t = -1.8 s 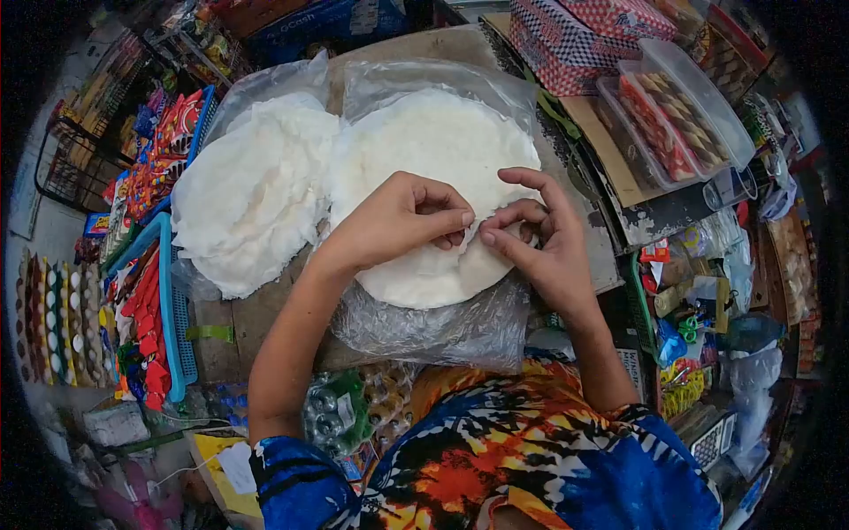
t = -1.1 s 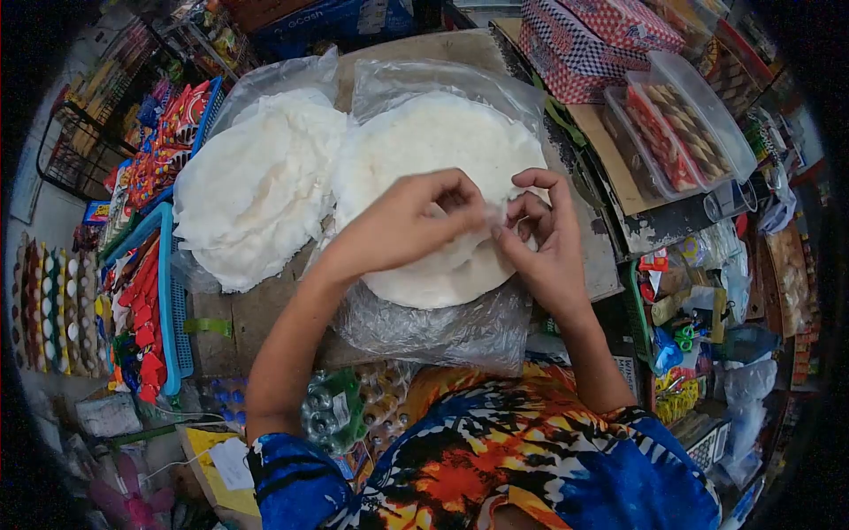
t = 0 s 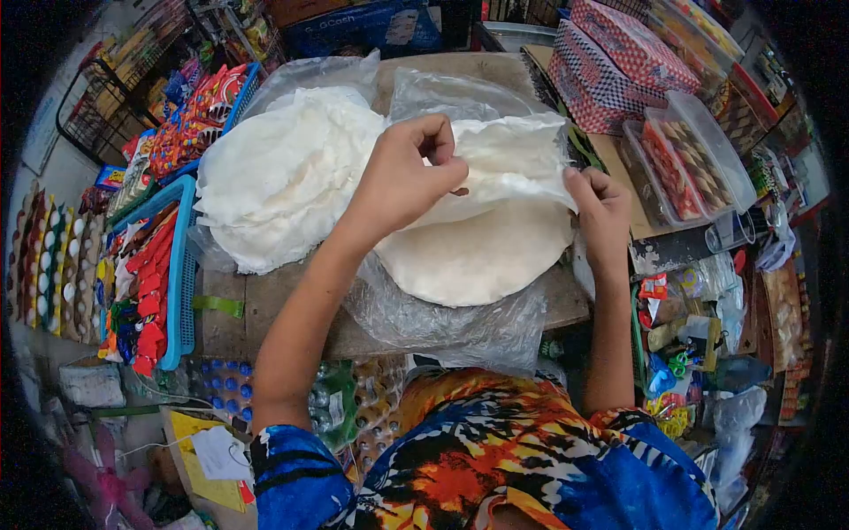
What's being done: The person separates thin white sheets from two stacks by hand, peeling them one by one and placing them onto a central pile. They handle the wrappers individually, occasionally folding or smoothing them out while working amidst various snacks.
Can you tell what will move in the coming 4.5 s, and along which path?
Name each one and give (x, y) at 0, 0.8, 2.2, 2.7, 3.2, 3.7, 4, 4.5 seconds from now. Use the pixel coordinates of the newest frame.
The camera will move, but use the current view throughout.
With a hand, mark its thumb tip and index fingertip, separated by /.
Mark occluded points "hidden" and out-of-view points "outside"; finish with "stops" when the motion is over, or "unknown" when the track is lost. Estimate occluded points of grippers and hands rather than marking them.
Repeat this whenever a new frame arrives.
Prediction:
layered thin white wrapper sheets: (497, 166) (500, 210) (507, 229) (514, 247) (520, 217) (526, 215) (513, 217) (507, 200)
left hand: (460, 172)/(444, 168) (496, 207)/(499, 167) (495, 198)/(496, 175) (505, 215)/(508, 185) (500, 208)/(501, 170) (510, 208)/(510, 173) (492, 174)/(498, 158) (485, 171)/(481, 157)
right hand: (563, 177)/(571, 204) (529, 187)/(528, 173) (548, 179)/(550, 172) (523, 189)/(528, 175) (574, 144)/(568, 145) (557, 160)/(563, 152) (574, 145)/(578, 136) (599, 144)/(590, 141)

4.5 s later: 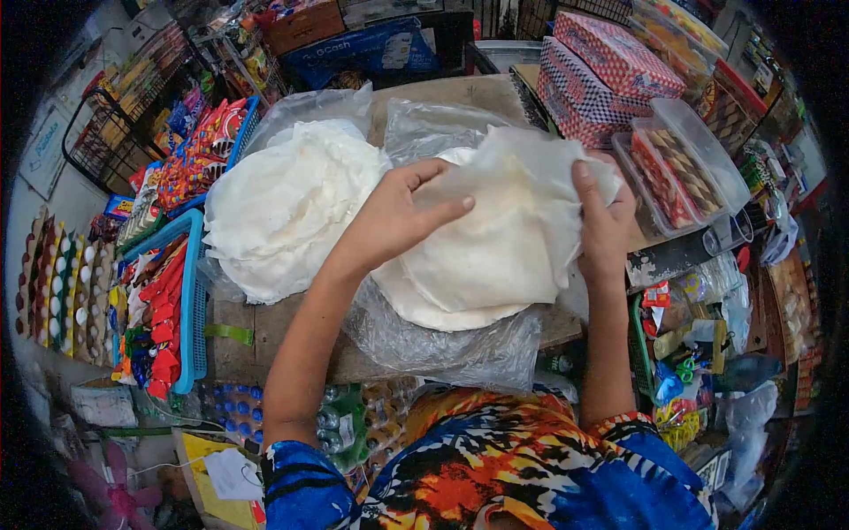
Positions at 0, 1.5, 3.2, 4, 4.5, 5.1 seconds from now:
layered thin white wrapper sheets: (494, 228) (464, 222) hidden hidden hidden (447, 196)
single thin white wrapper sheet: hidden (515, 169) (547, 151) (294, 195) hidden hidden
left hand: (469, 203)/(467, 188) (419, 177)/(442, 171) unknown
right hand: (580, 165)/(573, 162) (533, 110)/(532, 113) (586, 92)/(574, 90) (322, 131)/(325, 104) (460, 138)/(417, 128) (485, 157)/(484, 148)

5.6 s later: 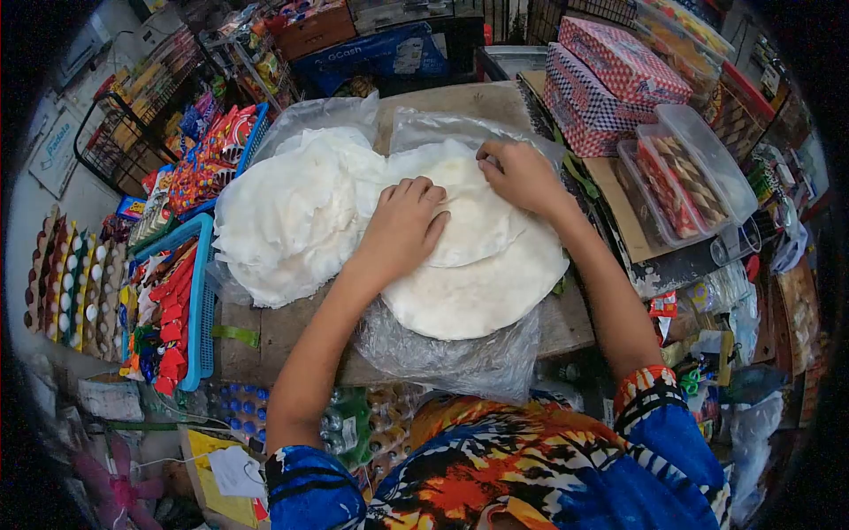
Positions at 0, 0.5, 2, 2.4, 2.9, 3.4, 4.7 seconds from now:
layered thin white wrapper sheets: (462, 209) (463, 208) (459, 206) (460, 206) (460, 204) (457, 207) (455, 184)
left hand: (444, 217)/(442, 198) (445, 218)/(444, 198) (441, 218)/(439, 198) (442, 218)/(439, 198) (442, 218)/(442, 197) (442, 218)/(442, 196) (444, 198)/(442, 200)
right hand: (486, 164)/(486, 158) (487, 165)/(487, 160) (484, 166)/(484, 158) (485, 165)/(485, 159) (485, 164)/(485, 159) (484, 164)/(486, 158) (501, 115)/(483, 125)

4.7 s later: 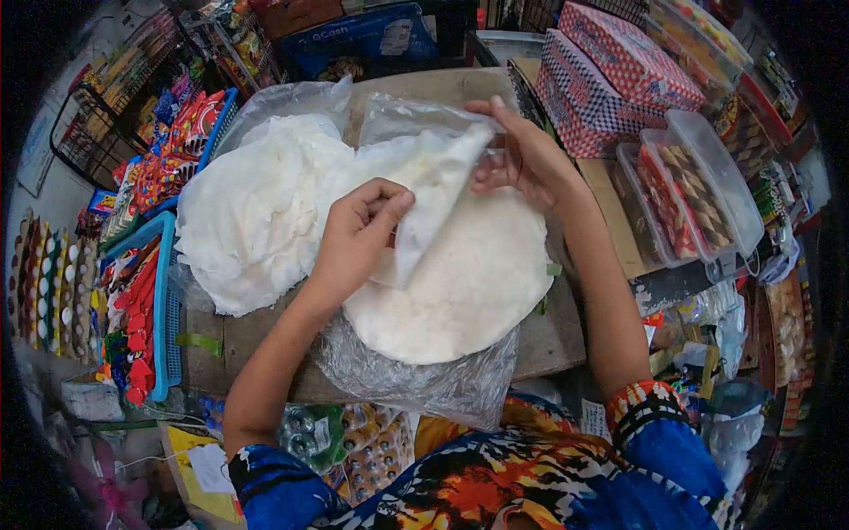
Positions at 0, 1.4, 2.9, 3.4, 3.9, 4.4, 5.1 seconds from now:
layered thin white wrapper sheets: (427, 188) (391, 237) (414, 247) (415, 251) (423, 244) (425, 246) (439, 246)
left hand: (413, 205)/(412, 206) (304, 177)/(311, 172) (362, 203)/(356, 142) (358, 194)/(357, 137) (385, 227)/(384, 137) (381, 226)/(374, 190) (373, 205)/(373, 172)
right hand: (487, 108)/(466, 117) (405, 209)/(413, 195) (389, 217)/(394, 215) (379, 216)/(388, 224) (398, 199)/(394, 204) (400, 182)/(393, 192) (399, 212)/(413, 228)

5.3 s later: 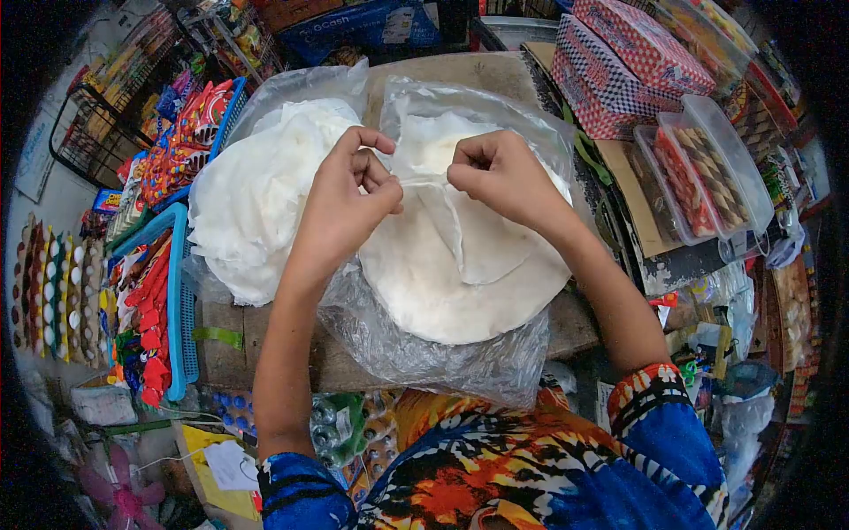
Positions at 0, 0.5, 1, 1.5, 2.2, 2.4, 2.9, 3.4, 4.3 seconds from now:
layered thin white wrapper sheets: (484, 219) (475, 228) (479, 228) (486, 218) (482, 226) (476, 232) (490, 229) (489, 213) (484, 195)
left hand: (398, 184)/(394, 146) (420, 194)/(427, 138) (425, 196)/(440, 144) (411, 175)/(422, 132) (416, 178)/(414, 147) (408, 169)/(407, 138) (405, 171)/(412, 148) (407, 171)/(401, 169) (421, 204)/(416, 163)
right hand: (457, 176)/(471, 187) (425, 202)/(438, 201) (427, 204)/(447, 206) (451, 172)/(466, 180) (455, 175)/(455, 164) (446, 206)/(416, 180) (440, 197)/(438, 188) (445, 170)/(437, 156) (490, 154)/(465, 148)

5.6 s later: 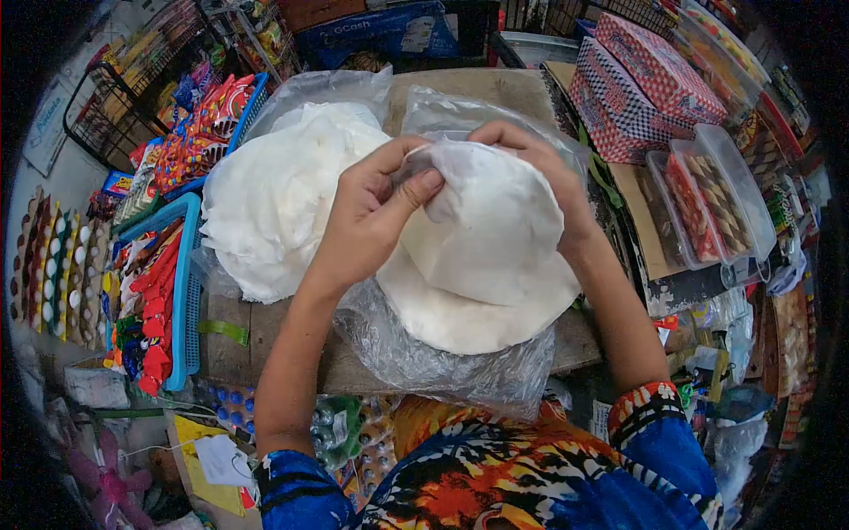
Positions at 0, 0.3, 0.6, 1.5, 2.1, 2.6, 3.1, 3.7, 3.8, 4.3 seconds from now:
layered thin white wrapper sheets: (488, 223) (484, 241) (469, 175) (481, 215) (482, 230) (465, 180) (456, 174) (453, 191) (449, 197) (427, 178)
left hand: (441, 177)/(445, 156) (454, 196)/(451, 175) (364, 132)/(351, 133) (430, 177)/(428, 170) (425, 174)/(434, 163) (371, 134)/(370, 138) (344, 117)/(362, 108) (376, 133)/(382, 138) (377, 132)/(385, 138) (284, 112)/(292, 113)
right hand: (501, 150)/(469, 146) (476, 204)/(454, 177) (527, 147)/(503, 124) (514, 151)/(484, 131) (483, 185)/(454, 155) (524, 132)/(518, 133) (542, 116)/(528, 112) (515, 151)/(485, 137) (483, 171)/(468, 153) (491, 142)/(478, 145)

